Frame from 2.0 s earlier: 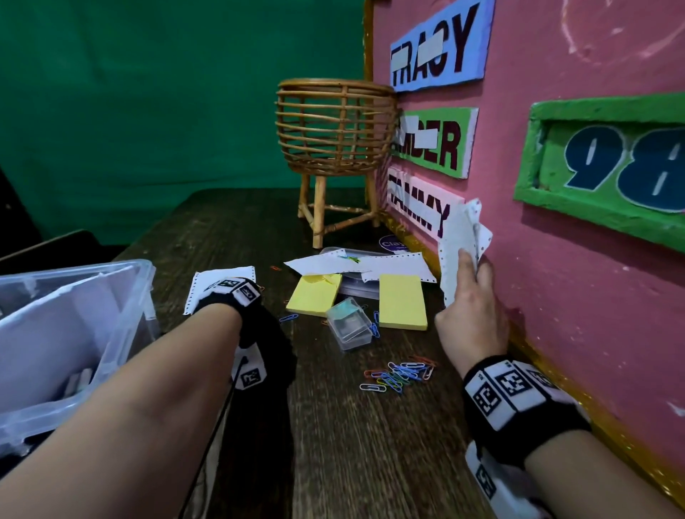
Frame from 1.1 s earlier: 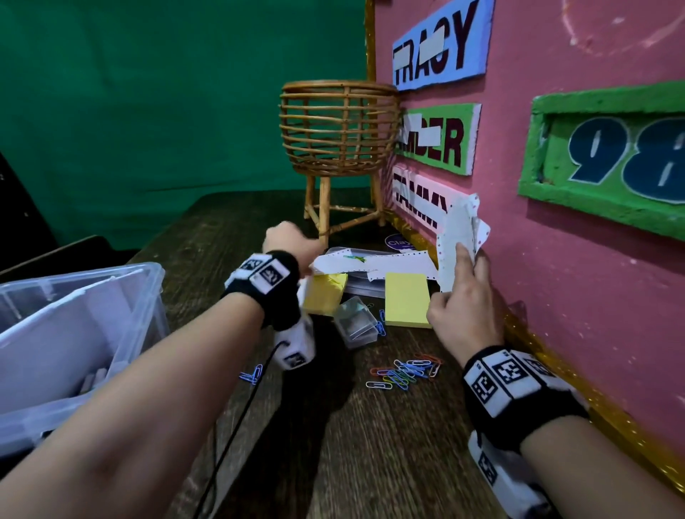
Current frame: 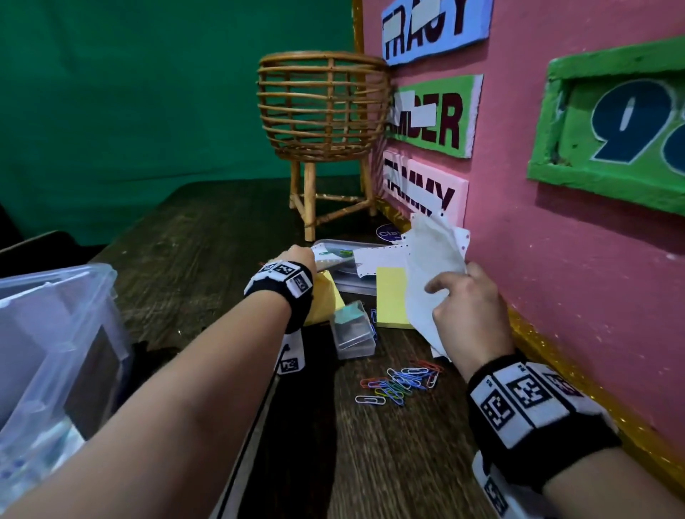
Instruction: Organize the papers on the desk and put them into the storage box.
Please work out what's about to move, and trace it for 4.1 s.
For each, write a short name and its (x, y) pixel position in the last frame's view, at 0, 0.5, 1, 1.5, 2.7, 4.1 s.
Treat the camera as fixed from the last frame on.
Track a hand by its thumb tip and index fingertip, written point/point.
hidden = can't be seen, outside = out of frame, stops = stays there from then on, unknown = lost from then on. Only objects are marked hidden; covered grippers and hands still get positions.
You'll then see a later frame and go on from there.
stack of white perforated papers: (436, 268) (464, 234) (443, 261) (444, 262) (335, 442) (332, 454)
white perforated paper sheet: (325, 257) (400, 204) hidden hidden hidden hidden
white perforated paper sheet: (380, 259) (389, 257) (394, 256) (388, 256) hidden hidden
left hand: (304, 269)/(301, 268) (361, 210)/(367, 222) (371, 273)/(370, 269) (362, 277)/(354, 276) (364, 383)/(350, 273) (299, 345)/(296, 336)
right hand: (455, 301)/(430, 278) (432, 262)/(455, 246) (460, 292)/(455, 256) (454, 295)/(455, 253) (388, 421)/(373, 397) (336, 460)/(345, 399)

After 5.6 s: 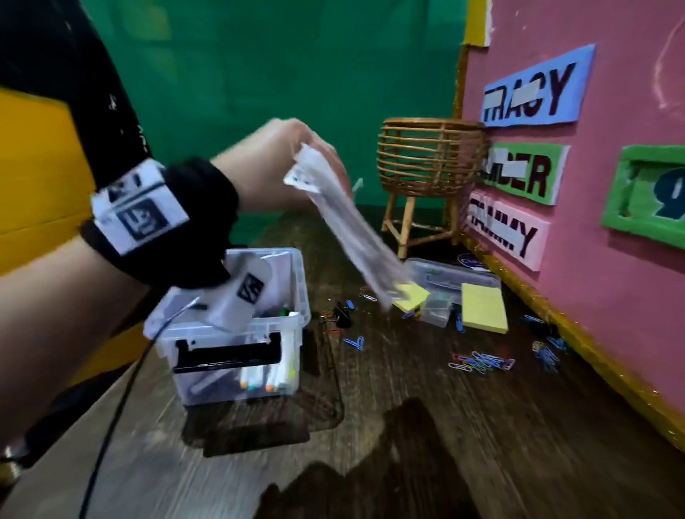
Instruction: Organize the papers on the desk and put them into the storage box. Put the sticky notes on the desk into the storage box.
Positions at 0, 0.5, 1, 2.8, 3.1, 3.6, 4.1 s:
creased yellow sticky note pad: (410, 296) (410, 296) (410, 296) (410, 296) (410, 296) (412, 288) (422, 289)
clear storage box with black latch: (236, 330) (236, 330) hidden (255, 330) stops

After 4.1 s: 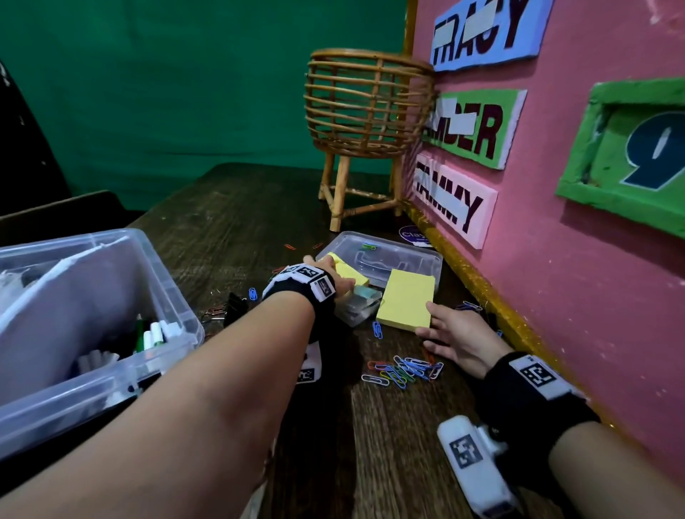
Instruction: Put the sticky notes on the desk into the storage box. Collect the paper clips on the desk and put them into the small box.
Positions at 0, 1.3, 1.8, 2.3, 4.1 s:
creased yellow sticky note pad: (346, 272) (460, 289) (323, 390) hidden outside
yellow sticky note pad: (407, 300) (464, 206) (328, 189) hidden outside
left hand: (359, 284)/(330, 269) (477, 221)/(437, 233) (331, 306)/(325, 245) unknown
right hand: (423, 305)/(417, 309) (514, 269)/(474, 255) unknown

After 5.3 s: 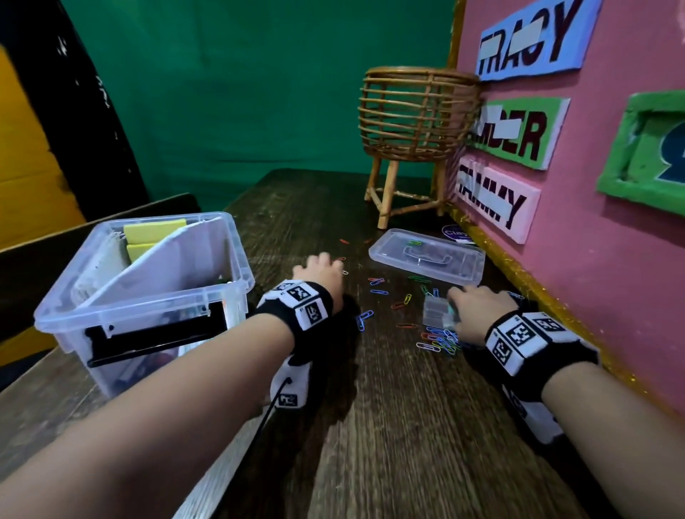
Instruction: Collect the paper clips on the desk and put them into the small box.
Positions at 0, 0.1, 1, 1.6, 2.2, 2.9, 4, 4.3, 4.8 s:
small clear plastic box: (439, 312) (447, 314) (466, 306) stops
black binder clip: hidden hidden (393, 309) (401, 304) (395, 316) (408, 293) (397, 256) (416, 261) (415, 311)
black binder clip: hidden hidden hidden hidden hidden hidden (515, 295) (477, 299) (449, 300)
left hand: (341, 296)/(336, 267) (332, 297)/(316, 280) (389, 294)/(403, 288) (396, 266)/(410, 262) (403, 293)/(416, 288) (422, 315)/(419, 289) (387, 268)/(406, 260) (423, 299)/(418, 267) (438, 331)/(428, 319)
right hand: (451, 319)/(451, 299) (460, 322)/(460, 301) (398, 315)/(414, 311) (404, 321)/(398, 307) (406, 337)/(409, 326) (418, 305)/(422, 303) (523, 298)/(512, 296) (492, 280)/(470, 274) (458, 288)/(438, 282)

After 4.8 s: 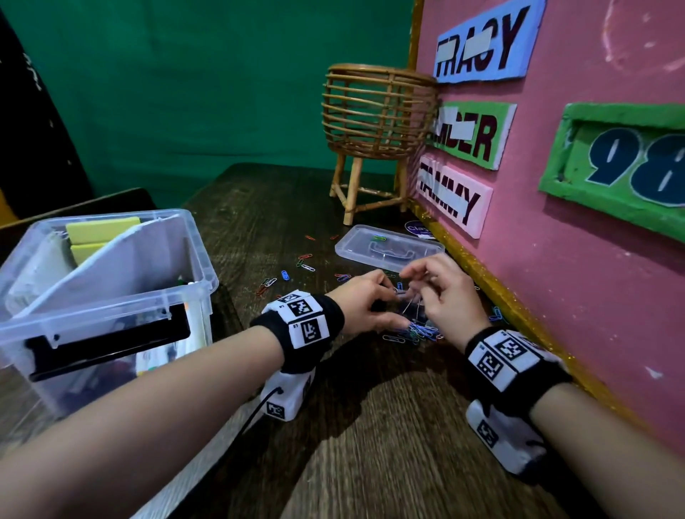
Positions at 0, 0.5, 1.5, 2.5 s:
black binder clip: (381, 305) (382, 292) (385, 288) (375, 275)
black binder clip: (412, 293) (403, 285) (399, 279) (393, 318)
left hand: (403, 323)/(393, 312) (403, 306)/(392, 290) (386, 288)/(383, 291) (367, 281)/(376, 272)
right hand: (420, 282)/(401, 277) (396, 293)/(392, 273) (395, 288)/(397, 270) (393, 312)/(393, 306)

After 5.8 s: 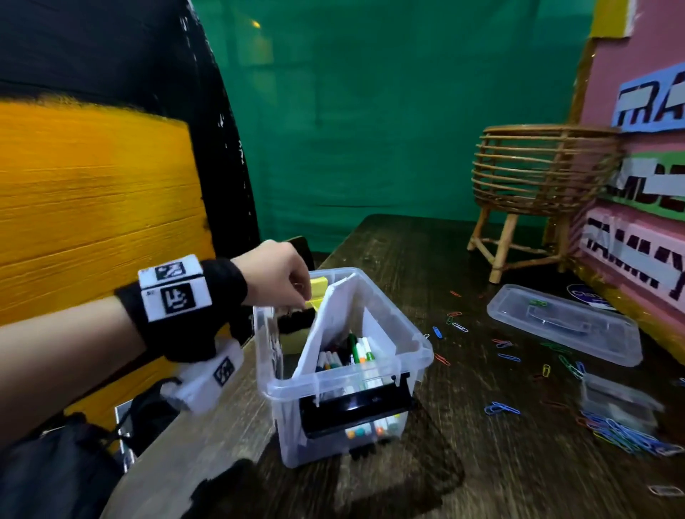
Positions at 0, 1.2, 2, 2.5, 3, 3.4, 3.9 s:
small clear plastic box: (619, 403) (619, 403) (628, 408) (602, 392) (569, 330) (594, 359) (628, 399)
bunch of mostly blue paper clips: outside outside outside (659, 428) (651, 431) stops

